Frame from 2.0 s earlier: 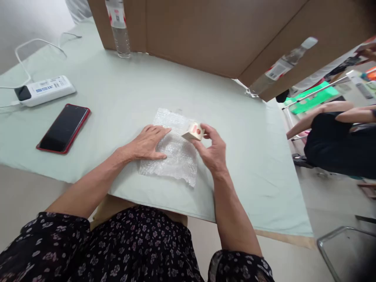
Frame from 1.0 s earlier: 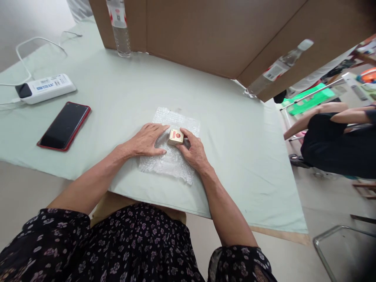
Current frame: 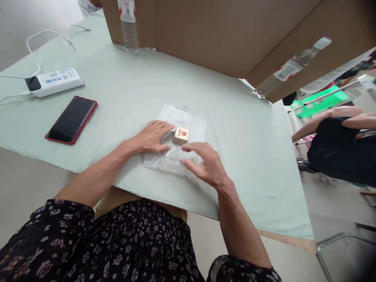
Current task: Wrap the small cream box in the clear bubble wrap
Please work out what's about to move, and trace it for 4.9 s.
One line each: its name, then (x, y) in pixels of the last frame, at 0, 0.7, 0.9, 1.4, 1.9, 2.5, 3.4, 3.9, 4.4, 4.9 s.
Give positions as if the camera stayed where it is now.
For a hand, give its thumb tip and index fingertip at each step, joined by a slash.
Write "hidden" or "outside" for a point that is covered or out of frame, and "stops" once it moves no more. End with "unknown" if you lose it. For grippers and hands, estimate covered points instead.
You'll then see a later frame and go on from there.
clear bubble wrap sheet: (176, 143) (181, 136) (179, 130) (182, 129) (179, 139) (175, 144) (175, 145) (176, 142) (182, 134) (181, 133)
left hand: (169, 146)/(175, 130) (172, 128)/(177, 125) (170, 125)/(174, 112) (175, 130)/(173, 122) (170, 126)/(168, 137) (169, 149)/(174, 137) (167, 146)/(174, 136) (174, 141)/(177, 131) (176, 137)/(172, 133) (176, 133)/(171, 133)
right hand: (181, 159)/(181, 149) (191, 148)/(188, 150) (189, 134)/(189, 137) (188, 131)/(188, 132) (199, 131)/(195, 135) (181, 141)/(183, 131) (180, 144)/(182, 131) (179, 165)/(174, 163) (187, 139)/(187, 141) (188, 137)/(188, 140)

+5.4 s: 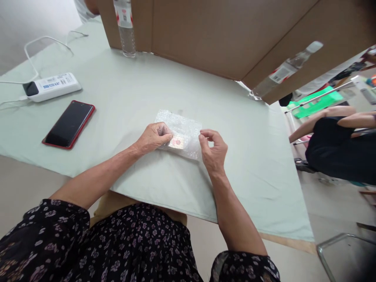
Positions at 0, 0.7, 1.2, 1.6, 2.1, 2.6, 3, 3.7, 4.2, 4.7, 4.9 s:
clear bubble wrap sheet: (179, 136) (178, 132) (178, 131) (176, 131) (175, 133) (176, 131) (183, 131) (186, 134) (187, 139) (186, 136) (183, 133)
left hand: (171, 137)/(167, 137) (171, 136)/(166, 137) (171, 137)/(166, 136) (170, 133)/(164, 134) (161, 137)/(151, 128) (160, 137)/(154, 134) (172, 138)/(172, 136) (173, 140)/(177, 138) (174, 141)/(179, 140) (176, 143)/(181, 141) (177, 142)/(180, 142)
right hand: (202, 135)/(200, 135) (177, 147)/(175, 140) (175, 147)/(172, 139) (175, 147)/(171, 140) (175, 147)/(171, 140) (176, 146)/(171, 139) (176, 146)/(173, 141) (189, 146)/(185, 144) (199, 149)/(203, 143) (188, 139)/(200, 127) (183, 137)/(197, 123)

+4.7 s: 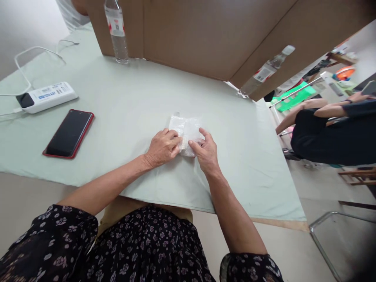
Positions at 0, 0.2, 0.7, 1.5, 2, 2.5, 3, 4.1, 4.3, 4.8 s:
clear bubble wrap sheet: (185, 136) (182, 134) (178, 133) (179, 136) (179, 134) (179, 135) (180, 137) (179, 145) (178, 144) (175, 143)
left hand: (176, 145)/(180, 142) (177, 143)/(180, 143) (173, 144)/(176, 136) (177, 144)/(177, 135) (177, 144)/(179, 132) (177, 143)/(181, 140) (176, 143)/(180, 138) (170, 150)/(178, 136) (175, 147)/(174, 143) (178, 140)/(176, 143)
right hand: (188, 140)/(197, 127) (182, 138)/(194, 124) (177, 147)/(180, 126) (192, 139)/(194, 130) (182, 135)/(176, 132) (188, 129)/(190, 124) (175, 125)/(179, 128) (180, 146)/(176, 138) (179, 139)/(178, 141) (177, 146)/(176, 140)

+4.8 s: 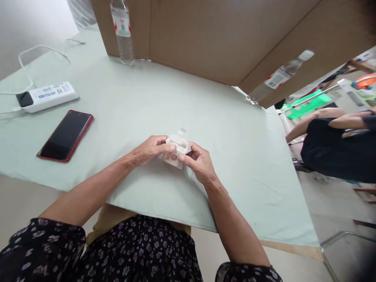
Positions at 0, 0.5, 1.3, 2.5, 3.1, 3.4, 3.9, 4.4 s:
clear bubble wrap sheet: (175, 151) (176, 156) (177, 159) (170, 151) (171, 151) (173, 152) (170, 153) (168, 153)
left hand: (178, 149)/(176, 151) (177, 156)/(178, 151) (178, 160)/(180, 154) (174, 147)/(173, 145) (174, 147)/(172, 143) (173, 151)/(174, 141) (170, 153)/(174, 137) (162, 144)/(169, 133)
right hand: (176, 156)/(177, 147) (182, 153)/(177, 149) (187, 147)/(185, 149) (171, 161)/(173, 147) (172, 158)/(169, 151) (174, 159)/(172, 148) (173, 159)/(170, 152) (171, 162)/(179, 141)

